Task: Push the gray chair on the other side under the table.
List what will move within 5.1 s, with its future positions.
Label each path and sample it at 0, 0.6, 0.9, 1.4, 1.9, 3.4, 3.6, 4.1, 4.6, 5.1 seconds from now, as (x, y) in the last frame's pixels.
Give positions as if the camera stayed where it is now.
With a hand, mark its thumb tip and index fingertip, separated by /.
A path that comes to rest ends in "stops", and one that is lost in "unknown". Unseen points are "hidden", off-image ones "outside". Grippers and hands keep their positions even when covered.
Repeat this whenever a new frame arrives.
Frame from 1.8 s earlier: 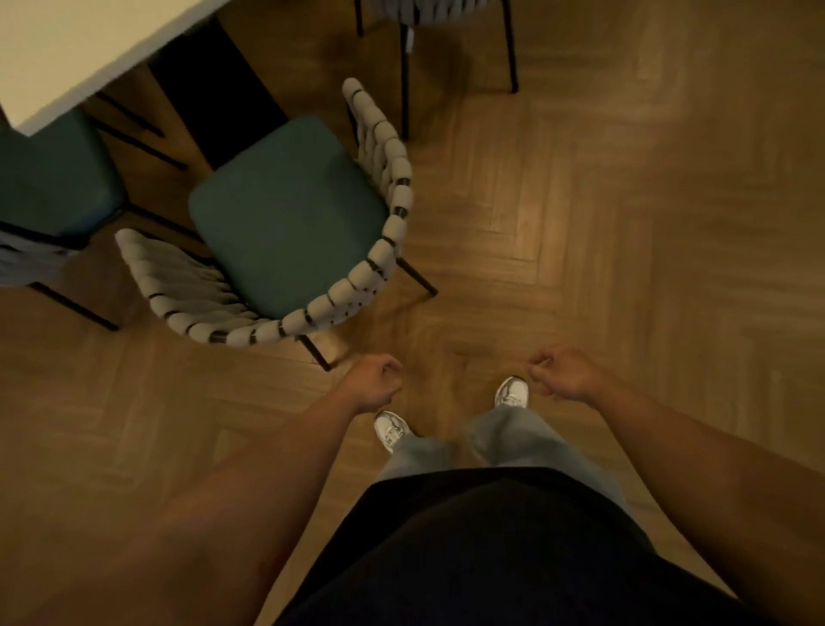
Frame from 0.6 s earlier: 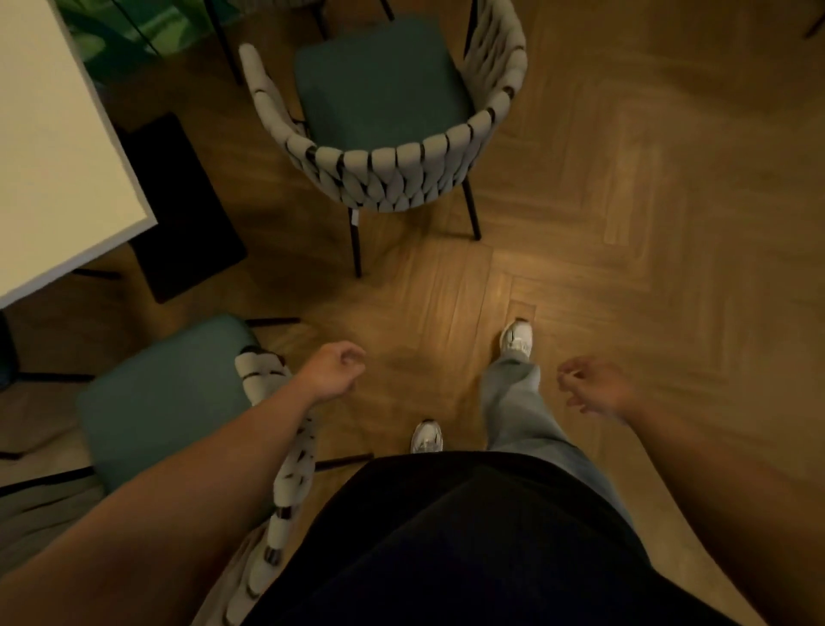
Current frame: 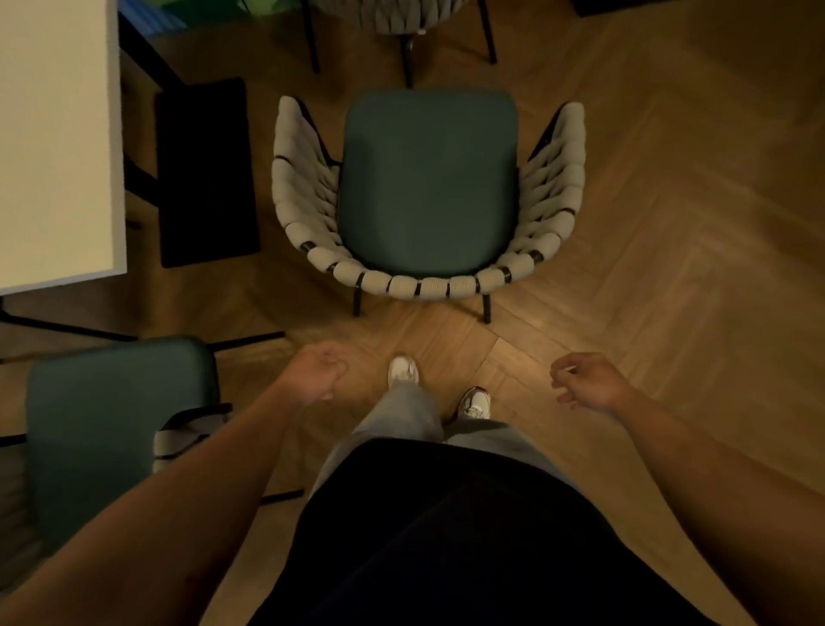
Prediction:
woven gray chair with green seat: (428, 204) (434, 219) (435, 221) (429, 222) (414, 220) (422, 204) (418, 201) (426, 196) (423, 182) (426, 166)
left hand: (343, 366)/(352, 356) (327, 232)/(318, 248) (326, 242)/(307, 242) (346, 266)/(328, 268) (375, 286)/(359, 295) (550, 207)/(504, 236) (551, 198)/(505, 232) (559, 181)/(514, 215) (562, 120)/(524, 167) (524, 187)/(519, 237)
right hand: (554, 373)/(550, 377) (488, 264)/(486, 278) (483, 267)/(489, 278) (511, 261)/(514, 261) (522, 215)/(526, 216) (545, 137)/(542, 138) (539, 130)/(537, 133) (541, 117)/(537, 123) (511, 70)/(502, 75) (499, 56)/(497, 59)

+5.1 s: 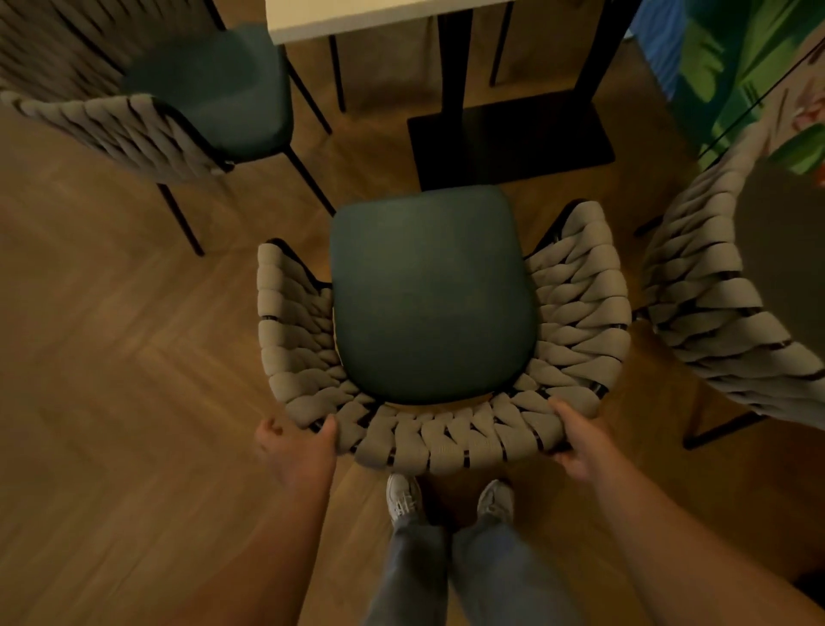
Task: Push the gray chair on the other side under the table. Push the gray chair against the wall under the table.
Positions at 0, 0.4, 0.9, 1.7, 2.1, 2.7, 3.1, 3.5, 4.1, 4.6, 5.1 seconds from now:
woven gray chair with green seat: (438, 325) (442, 324) (462, 305) (460, 300) (450, 289) stops
woven gray chair with dark gray seat: (754, 278) (754, 278) (754, 278) (754, 278) (754, 278) (754, 278) (754, 278) (754, 278) (754, 278) (754, 278) (767, 308)
left hand: (333, 417)/(275, 411) (368, 427)/(326, 399) (402, 397)/(357, 371) (396, 387)/(359, 371) (401, 413)/(375, 398) (409, 533)/(412, 502) (475, 598)/(477, 581) outside/(606, 618) (773, 526)/(754, 508) (822, 326)/(761, 331) (778, 330)/(728, 317)
right hand: (546, 398)/(563, 403) (554, 403)/(571, 398) (582, 374)/(601, 374) (581, 369)/(597, 367) (596, 385)/(599, 382) (609, 586)/(608, 573) outside outside outside outside outside

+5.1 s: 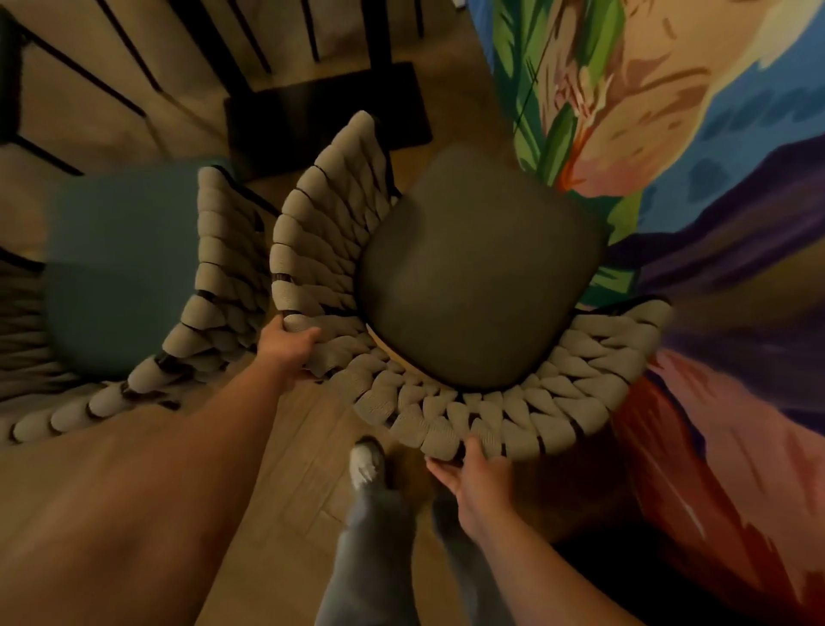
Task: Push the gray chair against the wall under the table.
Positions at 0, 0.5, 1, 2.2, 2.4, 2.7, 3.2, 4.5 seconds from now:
woven gray chair with dark gray seat: (464, 297) (443, 284) (453, 253) (452, 242) (451, 232) (448, 221) (447, 218) (445, 175)
left hand: (321, 331)/(298, 318) (337, 361)/(312, 353) (404, 339)/(386, 340) (395, 302)/(356, 282) (398, 285)/(363, 268) (388, 270)/(357, 259) (405, 263)/(363, 268) (410, 203)/(378, 196)
right hand: (461, 444)/(467, 434) (517, 395)/(512, 389) (571, 315)/(563, 313) (558, 281)/(555, 280) (554, 264)/(555, 259) (555, 241)/(554, 243) (559, 236)/(557, 238) (550, 183)/(562, 187)

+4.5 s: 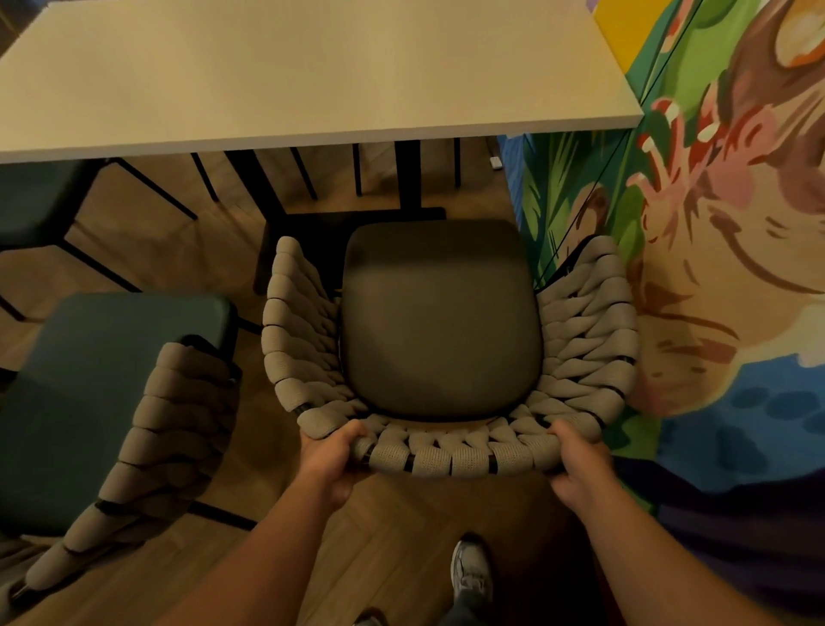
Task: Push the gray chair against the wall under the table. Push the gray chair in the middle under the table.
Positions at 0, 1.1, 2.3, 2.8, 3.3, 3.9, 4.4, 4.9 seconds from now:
woven gray chair with green seat: (110, 432) (110, 432) (110, 432) (110, 432) (110, 432) (85, 439) (103, 390) (113, 356)
woven gray chair with dark gray seat: (445, 346) (448, 317) stops
left hand: (370, 431)/(341, 406) (316, 486)/(322, 472) outside outside outside outside outside outside
right hand: (542, 426)/(559, 423) (543, 489)/(537, 489) outside outside outside outside/(11, 601) (27, 520)/(71, 516) (72, 459)/(113, 457)

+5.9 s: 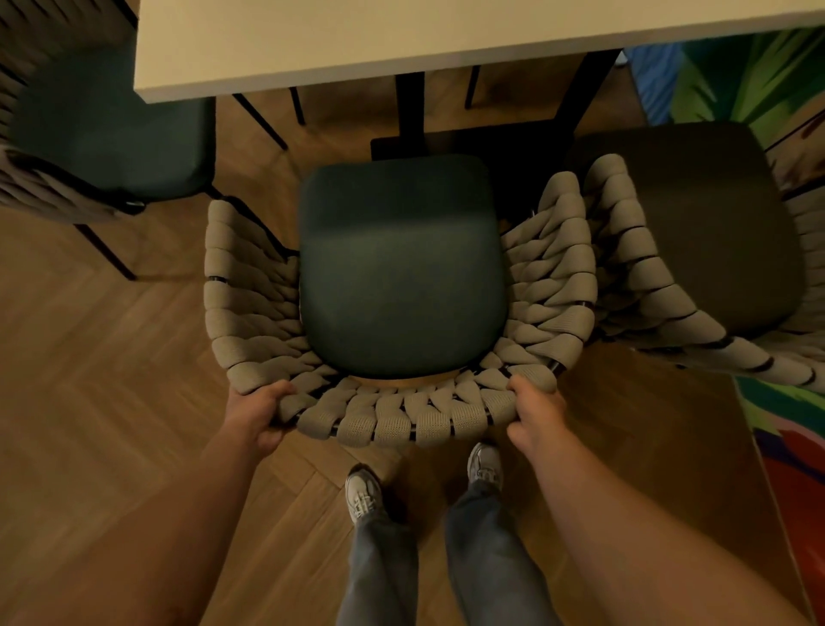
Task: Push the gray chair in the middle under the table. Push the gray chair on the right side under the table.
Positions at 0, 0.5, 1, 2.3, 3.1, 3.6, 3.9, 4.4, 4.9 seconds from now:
woven gray chair with green seat: (402, 299) (406, 282) (411, 283) (383, 261) stops
left hand: (295, 388)/(264, 363) (300, 364)/(268, 341) (300, 365)/(271, 344) (308, 603)/(302, 560) outside outside outside outside outside
right hand: (503, 384)/(533, 374) (507, 363)/(535, 356) (506, 365)/(532, 355) (503, 514)/(498, 483) (124, 527)/(152, 498) outside outside outside outside

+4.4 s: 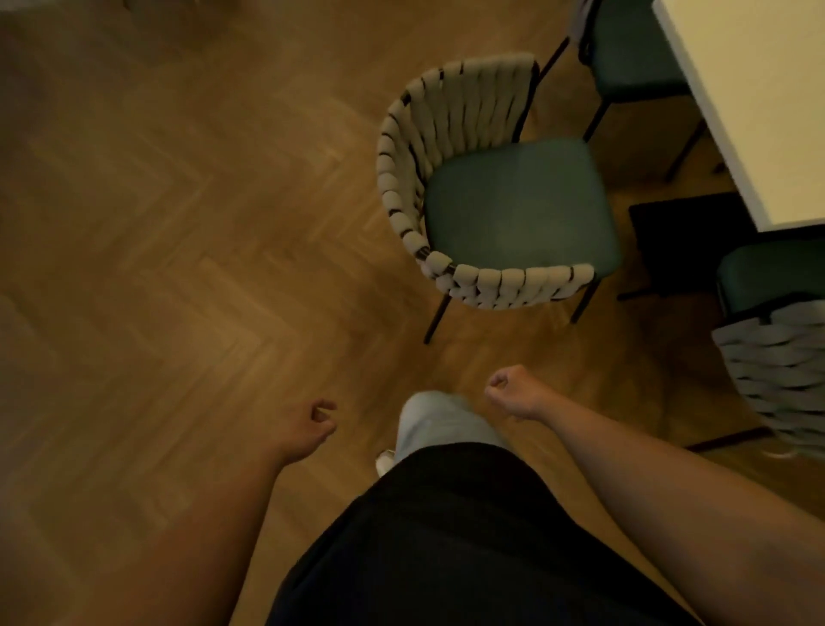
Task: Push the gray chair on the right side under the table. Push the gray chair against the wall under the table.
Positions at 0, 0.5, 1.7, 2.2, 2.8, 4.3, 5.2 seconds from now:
woven gray chair with green seat: (496, 200) (496, 200) (478, 195) (501, 185) (550, 165) (555, 115) (527, 63)
left hand: (330, 422)/(333, 411) (270, 260)/(280, 258) (402, 129)/(402, 127) (428, 132)/(428, 130) (480, 126)/(478, 132) (483, 109)/(486, 109) (356, 35)/(365, 46)
right hand: (486, 390)/(487, 401) (383, 299)/(384, 308) (409, 200)/(411, 225) (437, 206)/(438, 220) (494, 202)/(492, 213) (506, 181)/(498, 200) (419, 99)/(424, 117)

